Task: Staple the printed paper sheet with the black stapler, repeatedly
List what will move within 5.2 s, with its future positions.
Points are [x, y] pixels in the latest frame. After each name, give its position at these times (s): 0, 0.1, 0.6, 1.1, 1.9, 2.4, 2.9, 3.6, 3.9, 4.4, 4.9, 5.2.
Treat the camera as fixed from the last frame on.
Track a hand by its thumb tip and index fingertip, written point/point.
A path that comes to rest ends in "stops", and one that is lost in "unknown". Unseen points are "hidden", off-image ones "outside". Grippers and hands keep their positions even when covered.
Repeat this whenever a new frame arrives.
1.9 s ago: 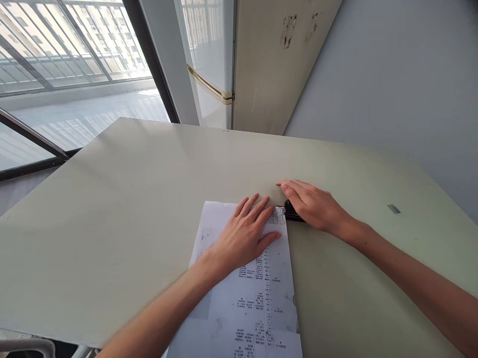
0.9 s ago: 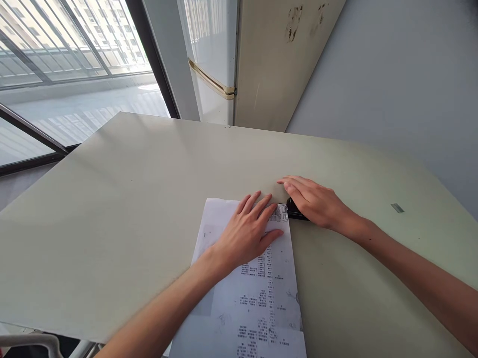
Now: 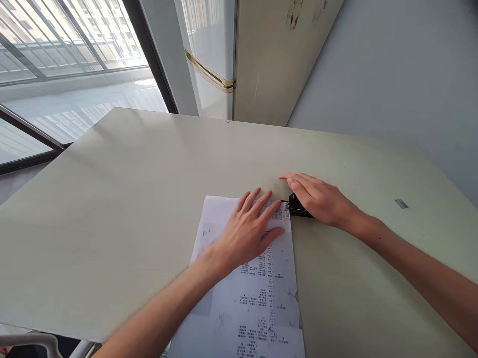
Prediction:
black stapler with orange button: [302, 208] [302, 208] [301, 208] [300, 209] [300, 209] [296, 210] [291, 211] [305, 206] [310, 202] [315, 200] [325, 205] [332, 210]
right hand: [292, 179]/[279, 184] [292, 179]/[279, 184] [292, 181]/[279, 184] [291, 181]/[278, 181] [290, 181]/[278, 181] [286, 184]/[277, 180] [284, 185]/[276, 178] [302, 179]/[286, 184] [295, 205]/[293, 201] [308, 197]/[306, 198] [327, 204]/[318, 204] [343, 206]/[326, 207]

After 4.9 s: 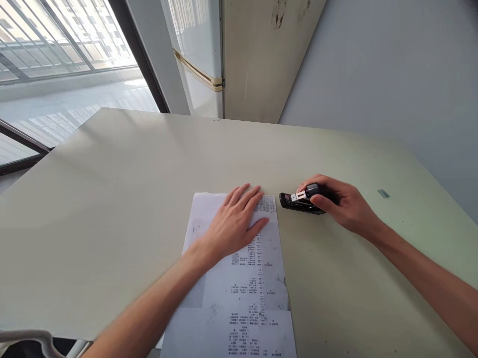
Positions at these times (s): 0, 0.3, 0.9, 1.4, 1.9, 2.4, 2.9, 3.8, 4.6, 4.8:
black stapler with orange button: [311, 198] [318, 202] [322, 210] [316, 213] [320, 212] [326, 206] [326, 206] [325, 206] [274, 193] [275, 194]
printed paper sheet: [232, 270] [231, 269] [231, 266] [234, 261] [259, 261] [322, 280] [361, 286] [418, 303] [352, 241] [343, 213]
left hand: [268, 220]/[269, 195] [268, 220]/[268, 198] [255, 204]/[251, 191] [246, 193]/[238, 190] [258, 191]/[256, 201] [309, 201]/[307, 214] [354, 213]/[354, 223] [329, 210]/[325, 196] [266, 203]/[259, 191] [262, 205]/[256, 198]
right hand: [308, 194]/[302, 196] [323, 195]/[309, 198] [316, 212]/[314, 211] [312, 214]/[310, 211] [328, 222]/[328, 205] [375, 244]/[375, 239] [419, 251]/[422, 259] outside [331, 223]/[329, 195] [329, 198]/[323, 179]

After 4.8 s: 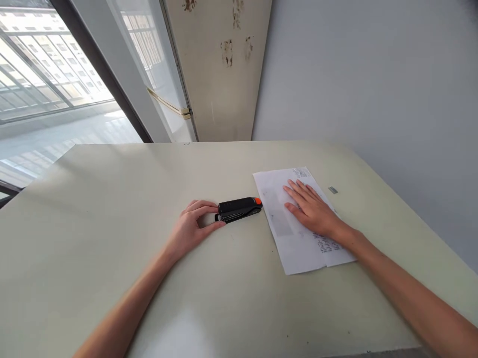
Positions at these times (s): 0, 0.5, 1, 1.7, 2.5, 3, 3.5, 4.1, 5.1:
black stapler with orange button: [239, 209] [237, 209] [238, 209] [236, 210] [239, 215] [237, 218] [227, 229] [231, 226] [235, 219]
strip of metal staples: hidden hidden hidden hidden [200, 216] [199, 218] [194, 223] [188, 228] hidden
left hand: [225, 221]/[222, 215] [216, 221]/[216, 212] [204, 216]/[203, 201] [186, 198]/[194, 205] [186, 193]/[203, 198] [189, 196]/[206, 199] [191, 200]/[212, 202] [194, 206]/[201, 202] [203, 206]/[203, 220]
right hand: [287, 205]/[283, 188] [259, 221]/[251, 200] [258, 224]/[253, 201] [241, 216]/[240, 202] [247, 219]/[242, 209] [242, 225]/[243, 214] [231, 224]/[223, 234] [234, 233]/[235, 224] [241, 226]/[245, 219]

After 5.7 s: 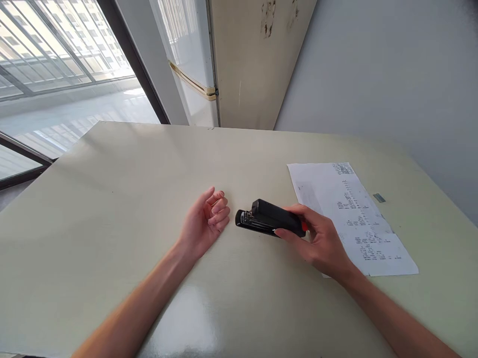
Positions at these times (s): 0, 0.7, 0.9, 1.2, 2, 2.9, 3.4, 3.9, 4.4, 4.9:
black stapler with orange button: [272, 219] [274, 197] [249, 180] [210, 160] [208, 154] stops
strip of metal staples: hidden [217, 218] [215, 218] [212, 217] [258, 209] [396, 212] stops
left hand: [219, 188]/[221, 199] [204, 187]/[220, 192] [201, 189]/[219, 191] [197, 189]/[215, 189] [217, 190]/[239, 195] [226, 192]/[235, 194] stops
right hand: [277, 229]/[279, 220] [273, 202]/[278, 195] [249, 186]/[252, 178] [213, 164]/[213, 153] [261, 215]/[254, 211] [364, 215]/[356, 207] [355, 220]/[344, 218] [348, 218]/[338, 219] stops

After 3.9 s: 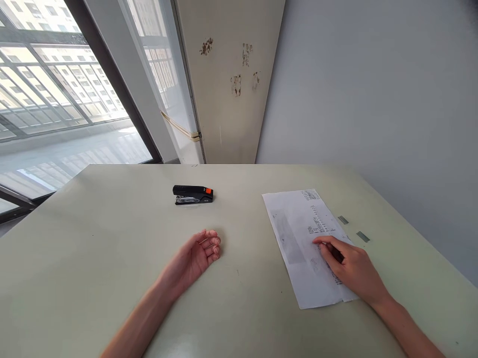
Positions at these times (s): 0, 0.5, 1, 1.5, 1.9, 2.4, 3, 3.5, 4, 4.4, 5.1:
printed paper sheet: [308, 243] [308, 243] [308, 243] [308, 243] [298, 249] [214, 287] [191, 281] [183, 274] stops
strip of metal staples: [343, 220] [343, 220] [343, 220] [310, 227] [279, 234] [233, 243] [208, 242] stops
left hand: [210, 232]/[214, 235] [210, 231]/[214, 235] [209, 232]/[214, 235] [209, 232]/[214, 235] [210, 232]/[215, 236] [220, 271]/[226, 247] [195, 256]/[192, 225] [189, 236]/[189, 220] [189, 235]/[191, 223] stops
right hand: [320, 246]/[314, 246] [320, 246]/[314, 246] [320, 246]/[314, 245] [321, 234]/[324, 217] [306, 238]/[309, 218] [252, 269]/[242, 251] [257, 270]/[251, 276] [258, 265]/[252, 272] stops

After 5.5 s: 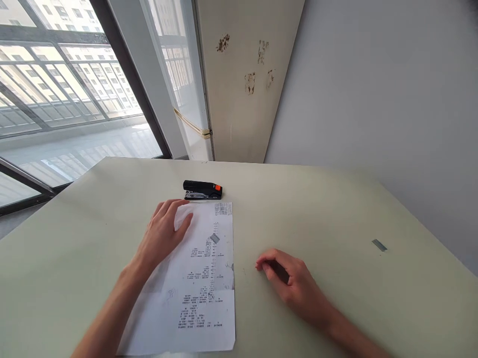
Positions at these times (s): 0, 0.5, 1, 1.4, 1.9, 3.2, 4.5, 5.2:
black stapler with orange button: [202, 190] [204, 190] [219, 188] [275, 224] [279, 236] [268, 251] [275, 241] [275, 241]
left hand: [192, 215]/[190, 205] [201, 193]/[195, 180] [217, 189]/[209, 182] [272, 224]/[261, 218] [274, 243]/[268, 232] [245, 254]/[246, 250] [216, 239]/[214, 242] [218, 240]/[218, 240]
right hand: [266, 266]/[260, 273] [267, 265]/[259, 272] [272, 259]/[265, 263] [309, 223]/[301, 221] [304, 224]/[291, 229] [274, 256]/[270, 247] [282, 246]/[279, 238] [282, 246]/[279, 238]

